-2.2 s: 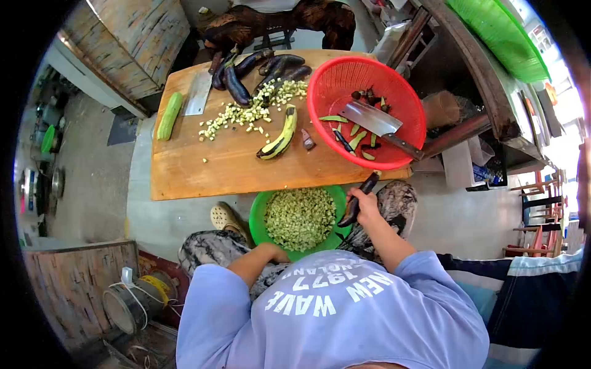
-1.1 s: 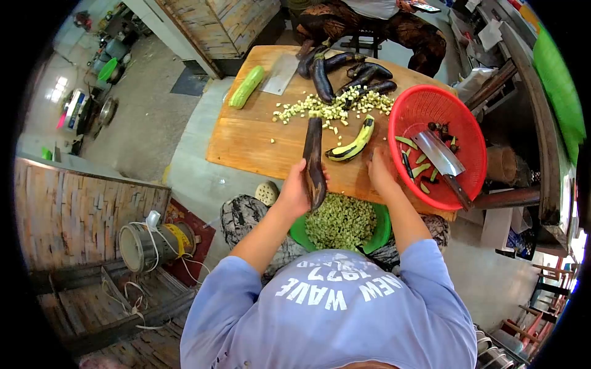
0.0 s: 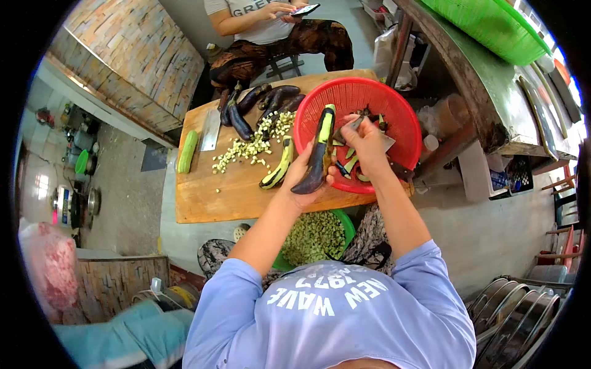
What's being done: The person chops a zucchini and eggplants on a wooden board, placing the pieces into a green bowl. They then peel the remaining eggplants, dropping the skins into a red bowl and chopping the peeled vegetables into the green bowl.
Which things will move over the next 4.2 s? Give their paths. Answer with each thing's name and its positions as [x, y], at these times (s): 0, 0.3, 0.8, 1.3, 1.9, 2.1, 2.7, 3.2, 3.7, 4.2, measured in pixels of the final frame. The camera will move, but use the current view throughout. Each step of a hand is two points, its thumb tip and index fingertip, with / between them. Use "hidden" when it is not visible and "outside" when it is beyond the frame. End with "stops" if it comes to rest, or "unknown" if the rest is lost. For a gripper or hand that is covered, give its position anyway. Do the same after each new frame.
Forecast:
long eggplant: [319, 152] [328, 159] [323, 156] [340, 163] [335, 139] [332, 142] [321, 122] [338, 174] [331, 178] [316, 143]
small metal peeler: [355, 125] [344, 135] [358, 130] [363, 110] [351, 129] [348, 121] [358, 131] [358, 116] [353, 118] [335, 145]
left hand: [308, 141]/[328, 148] [316, 147]/[341, 160] [316, 145]/[335, 148] [331, 152]/[349, 173] [325, 120]/[344, 136] [325, 126]/[343, 141] [318, 124]/[322, 104] [334, 138]/[353, 153] [325, 144]/[346, 158] [298, 113]/[322, 125]
right hand: [344, 125]/[343, 118] [338, 139]/[335, 116] [350, 130]/[350, 128] [355, 109]/[358, 112] [343, 134]/[348, 136] [344, 120]/[348, 123] [363, 129]/[358, 128] [349, 115]/[342, 112] [342, 123]/[346, 121] [323, 151]/[329, 150]

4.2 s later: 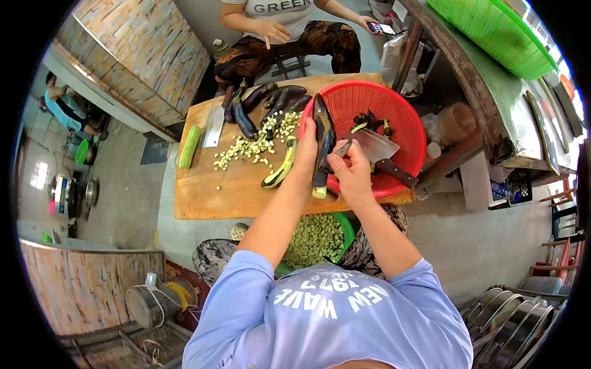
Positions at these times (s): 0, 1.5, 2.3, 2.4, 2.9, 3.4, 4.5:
long eggplant: [323, 146] [321, 173] [326, 167] [324, 166] [324, 160] [337, 165] [236, 176]
small metal peeler: [343, 149] [338, 132] [367, 120] [349, 136] [357, 124] [368, 115] [327, 115]
left hand: [306, 115]/[330, 128] [310, 137]/[333, 152] [309, 132]/[332, 141] [310, 128]/[333, 136] [314, 130]/[329, 135] [335, 140]/[338, 134] [268, 144]/[261, 135]
right hand: [330, 155]/[337, 154] [329, 137]/[332, 139] [359, 119]/[358, 119] [338, 138]/[339, 140] [345, 129]/[346, 128] [362, 114]/[360, 115] [319, 120]/[327, 121]

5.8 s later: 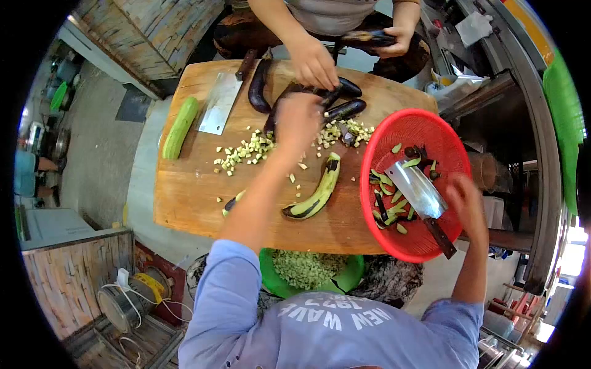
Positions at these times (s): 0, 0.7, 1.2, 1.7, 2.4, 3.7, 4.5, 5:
large cleaver with dark wooden handle: [420, 196] [441, 195] [395, 177] [443, 184] [470, 209] [490, 132] [491, 140] [492, 118]
thick glossy eggplant: [277, 116] [314, 178] [387, 245] [424, 241] [439, 237] [449, 142] [450, 146] [434, 137]
red plastic colander: [416, 184] [416, 184] [416, 184] [416, 184] [416, 184] [416, 184] [416, 184] [422, 123]
left hand: [319, 108]/[317, 100] [360, 156]/[341, 139] [441, 239]/[438, 229] [465, 247]/[455, 228] [463, 221]/[454, 215] [427, 86]/[423, 99] [437, 92]/[430, 99] [430, 129]/[421, 121]
right hand: [449, 191]/[451, 178] [452, 257]/[452, 247] [441, 275]/[458, 257] [438, 271]/[446, 251] [441, 273]/[459, 254] [461, 181]/[490, 164] [459, 185]/[488, 173] [471, 163]/[498, 155]

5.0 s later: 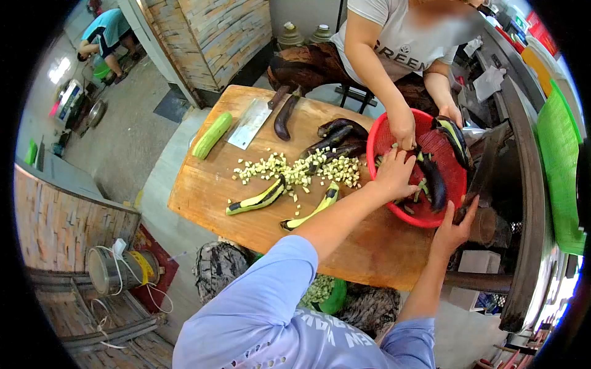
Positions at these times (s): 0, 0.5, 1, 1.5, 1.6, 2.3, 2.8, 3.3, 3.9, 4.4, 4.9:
large cleaver with dark wooden handle: [486, 166] [449, 226] [424, 232] [385, 237] [390, 233] [450, 227] [460, 247] [493, 219] [467, 246] [380, 228] [398, 206]
slender dark eggplant: [284, 116] [287, 113] [315, 160] [347, 251] [350, 257] [408, 227] [401, 237] [395, 190] stops
curved dark eggplant: [343, 125] [343, 125] [343, 125] [343, 125] [343, 125] [343, 125] [343, 125] [343, 125] [282, 107] [347, 230] [362, 227]
left hand: [418, 170]/[412, 163] [287, 119]/[277, 113] [321, 148]/[324, 150] [381, 240]/[390, 230] [389, 251]/[397, 241] [432, 225]/[432, 203] [409, 179]/[415, 179] [347, 131]/[338, 117] [262, 74]/[257, 73] [398, 221]/[393, 217] [415, 235]/[407, 231]
right hand: [453, 202]/[479, 194] [418, 253]/[437, 239] [394, 276]/[411, 258] [408, 286]/[432, 266] [411, 284]/[435, 262] [416, 266]/[422, 250] [416, 277]/[435, 265] [447, 243]/[471, 238] [426, 278]/[445, 271] [403, 275]/[418, 254] [422, 245]/[432, 226]

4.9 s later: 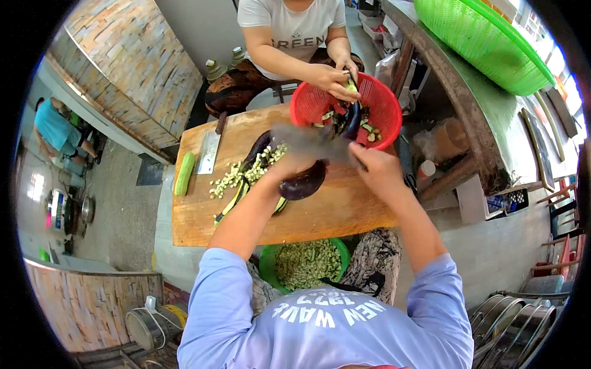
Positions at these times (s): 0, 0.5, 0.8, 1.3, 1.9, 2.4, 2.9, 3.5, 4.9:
large cleaver with dark wooden handle: [316, 146] [367, 124] [419, 118] [399, 91] [346, 139] [301, 173] [352, 116] [402, 136] [362, 151]
curved dark eggplant: [307, 180] [359, 160] [385, 148] [363, 137] [363, 137] [363, 137] hidden hidden hidden
long dark eggplant: [259, 148] [259, 148] [259, 148] [255, 144] [248, 169] [284, 167] [324, 166] [324, 169] hidden
thin purple eggplant: [281, 136] [281, 136] [281, 136] [281, 136] [281, 136] [281, 136] [281, 136] [281, 136] [240, 145]
left hand: [335, 158]/[331, 159] [330, 124]/[331, 131] [334, 130]/[340, 146] [252, 161]/[245, 154] [255, 131]/[259, 133] [321, 174]/[323, 156] [321, 132]/[317, 128] [313, 138]/[312, 134] [240, 143]/[243, 134]
right hand: [360, 167]/[356, 146] [348, 178]/[380, 141] [377, 153]/[394, 137] [381, 130]/[388, 118] [355, 189]/[358, 163] [357, 204]/[346, 173] [353, 168]/[358, 147] [374, 169]/[385, 163] [352, 200]/[356, 189]

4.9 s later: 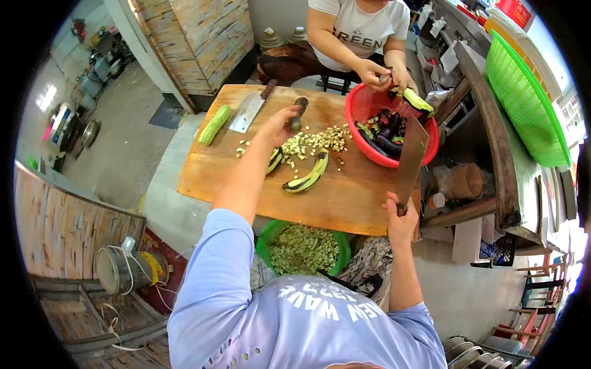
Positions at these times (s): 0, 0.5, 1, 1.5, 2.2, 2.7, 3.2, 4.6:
large cleaver with dark wooden handle: [411, 161] [384, 171] [357, 158] [393, 144] [376, 194] [363, 188] [363, 188] [372, 185]
thin purple eggplant: [297, 114] [294, 113] [330, 185] [360, 164] [377, 165] [372, 184] hidden hidden
left hand: [295, 113]/[298, 106] [301, 122]/[295, 106] [360, 152]/[363, 133] [383, 148]/[382, 142] [381, 124]/[379, 126] [350, 148]/[355, 152] [358, 208]/[360, 214] [300, 198]/[296, 184]
right hand: [388, 200]/[393, 192] [372, 215]/[382, 195] [388, 201]/[397, 171] [408, 170]/[409, 154] [395, 214]/[403, 199] [382, 203]/[383, 179] [372, 179]/[371, 155] [383, 216]/[388, 205]

